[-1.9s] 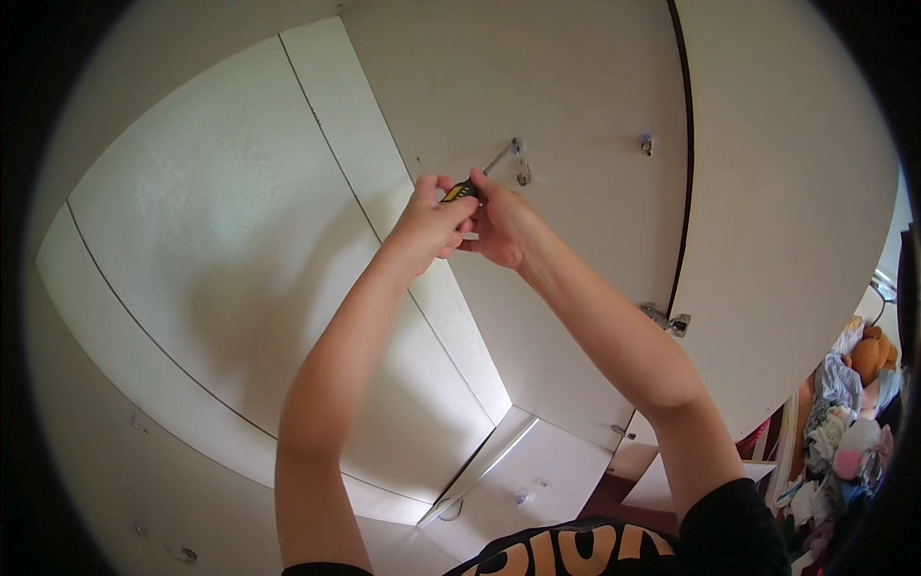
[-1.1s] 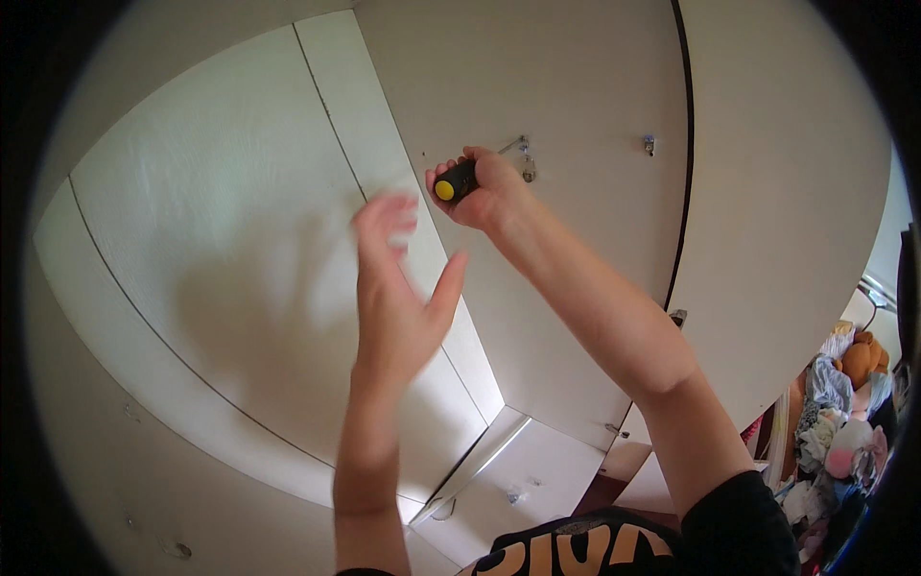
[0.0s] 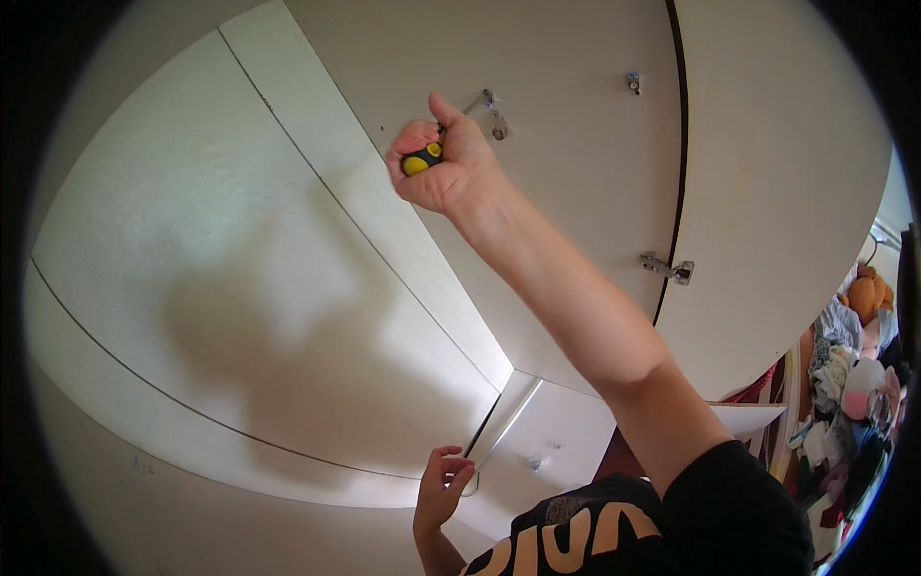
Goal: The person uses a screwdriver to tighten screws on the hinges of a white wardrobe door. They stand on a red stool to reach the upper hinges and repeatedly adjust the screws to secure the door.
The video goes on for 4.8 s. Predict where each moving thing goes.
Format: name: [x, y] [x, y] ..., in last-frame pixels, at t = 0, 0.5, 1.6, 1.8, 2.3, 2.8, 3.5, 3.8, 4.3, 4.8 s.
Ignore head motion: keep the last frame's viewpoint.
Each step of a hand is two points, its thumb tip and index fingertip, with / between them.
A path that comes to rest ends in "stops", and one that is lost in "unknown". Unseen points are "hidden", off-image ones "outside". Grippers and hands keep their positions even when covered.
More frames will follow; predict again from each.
black and yellow screwdriver: [435, 145] [442, 141] [657, 265] [577, 148] [511, 114] [499, 111] [501, 114] [480, 113] [441, 112] [419, 135]
left hand: [471, 467]/[460, 451] [487, 477]/[478, 462] [480, 92]/[476, 85] [484, 87]/[481, 80] [488, 86]/[485, 80] [489, 84]/[488, 77] [486, 86]/[487, 76] [487, 87]/[487, 79] [501, 103]/[475, 81] [503, 89]/[495, 77]
right hand: [432, 104]/[426, 130] [444, 111]/[437, 127] [678, 293]/[682, 260] [624, 176]/[598, 150] [557, 130]/[547, 122] [547, 125]/[539, 121] [553, 135]/[539, 126] [523, 170]/[519, 166] [441, 104]/[460, 113] [437, 131]/[443, 123]

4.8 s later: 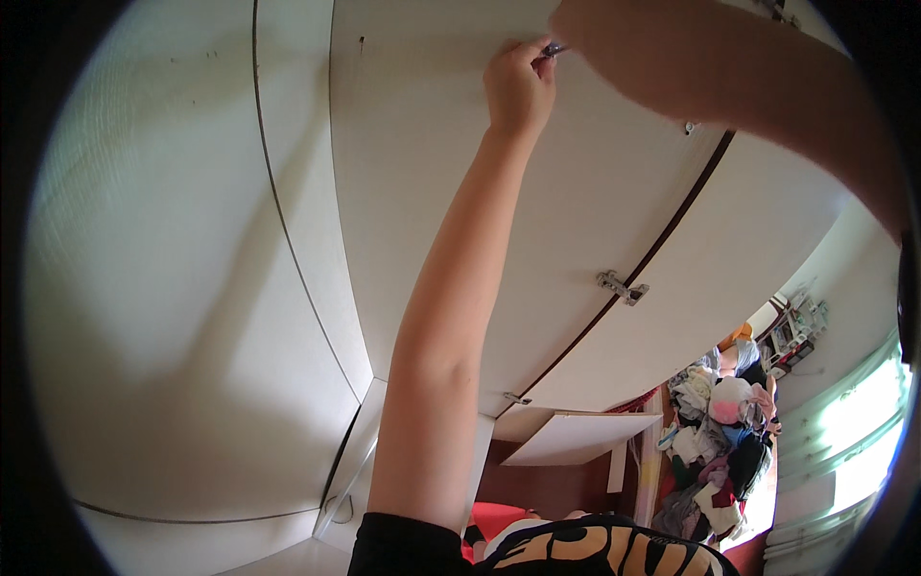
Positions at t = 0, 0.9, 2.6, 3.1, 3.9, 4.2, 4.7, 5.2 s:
black and yellow screwdriver: [558, 49] [557, 50] [595, 56] [595, 56] [594, 56] [575, 61] [670, 172] [567, 301]
left hand: [545, 61]/[547, 46] [541, 57]/[540, 52] [542, 61]/[539, 60] [543, 61]/[541, 60] [543, 60]/[538, 58] [545, 70]/[543, 62] [550, 132]/[532, 113] [579, 324]/[550, 285]
right hand: [598, 62]/[616, 61] [640, 69]/[630, 69] [625, 73]/[623, 61] [640, 84]/[641, 71] [678, 105]/[657, 91] [628, 100]/[637, 98] [692, 194]/[675, 195] [601, 352]/[584, 311]

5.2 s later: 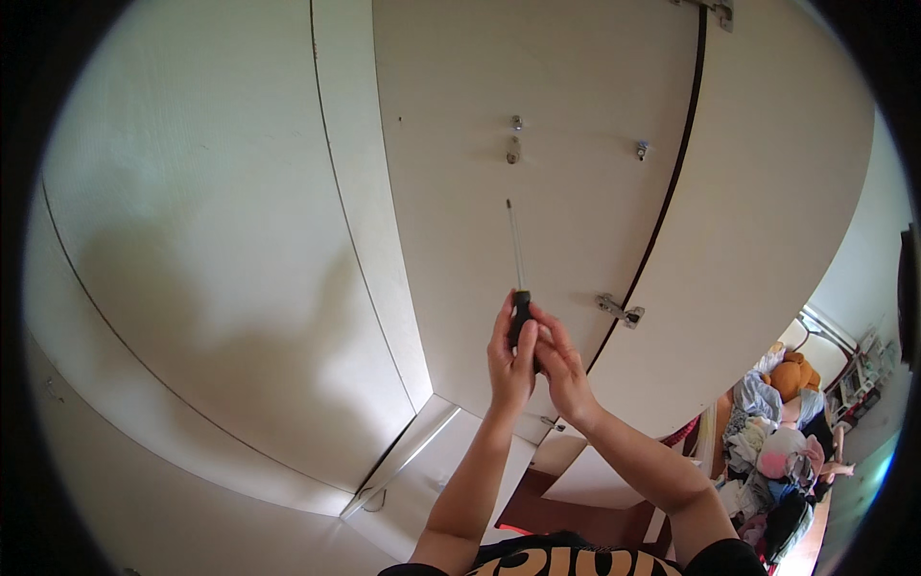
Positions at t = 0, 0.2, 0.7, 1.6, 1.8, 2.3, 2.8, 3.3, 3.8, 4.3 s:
black and yellow screwdriver: [521, 302] [482, 287] [466, 330] [481, 214] [490, 202] [483, 190] [467, 171] [462, 142] [469, 141] [472, 148]
left hand: [531, 321]/[516, 292] [491, 310]/[474, 278] [473, 343]/[463, 319] [490, 233]/[479, 209] [496, 221]/[486, 197] [487, 208]/[479, 184] [467, 177]/[468, 174] [448, 133]/[468, 152] [466, 140]/[463, 145] [464, 158]/[465, 142]
right hand: [544, 344]/[533, 310] [541, 358]/[530, 339] [541, 125]/[524, 120] [523, 123]/[528, 117] [524, 121]/[529, 117] [528, 121]/[531, 120] [519, 120]/[529, 119] [518, 122]/[526, 118] [519, 118]/[523, 117] [514, 128]/[512, 126]

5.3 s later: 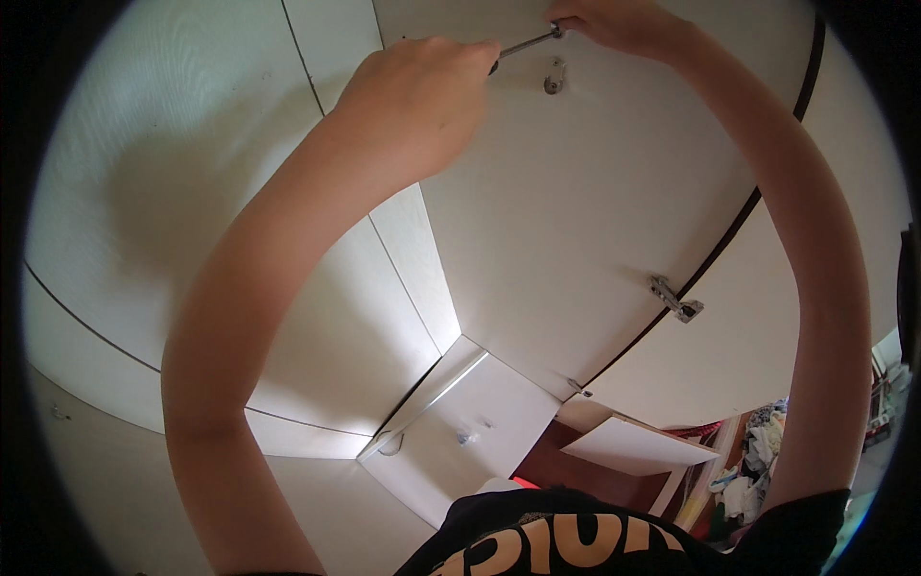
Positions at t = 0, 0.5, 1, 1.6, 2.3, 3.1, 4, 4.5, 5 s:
black and yellow screwdriver: [495, 60] [485, 73] [522, 37] [500, 89] [655, 59] [604, 43] [544, 33] [562, 25] [599, 53]
left hand: [459, 93]/[478, 60] [425, 104]/[494, 65] [450, 69]/[495, 35] [504, 130]/[481, 54] [179, 346]/[154, 341] [183, 355]/[162, 347] unknown
right hand: [564, 27]/[576, 28] [561, 23]/[567, 25] [564, 81]/[555, 91] [498, 94]/[453, 106] [696, 92]/[691, 72] [656, 69]/[646, 54] [542, 16]/[567, 23] [582, 31]/[577, 12] [638, 132]/[625, 54]

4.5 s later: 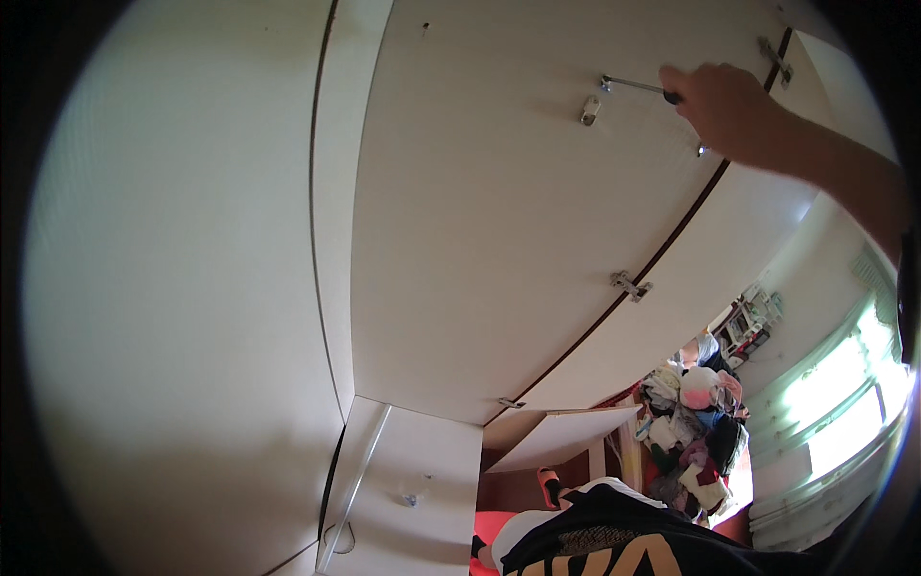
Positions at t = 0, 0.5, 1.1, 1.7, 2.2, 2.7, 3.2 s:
black and yellow screwdriver: [672, 95] [713, 130] [708, 361] [715, 377] [712, 269] [689, 126] [686, 119]
right hand: [690, 107]/[690, 95] [734, 178]/[722, 135] [714, 388]/[711, 364] [717, 395]/[715, 376] [719, 296]/[724, 267] [707, 156]/[712, 157] [712, 153]/[713, 154]

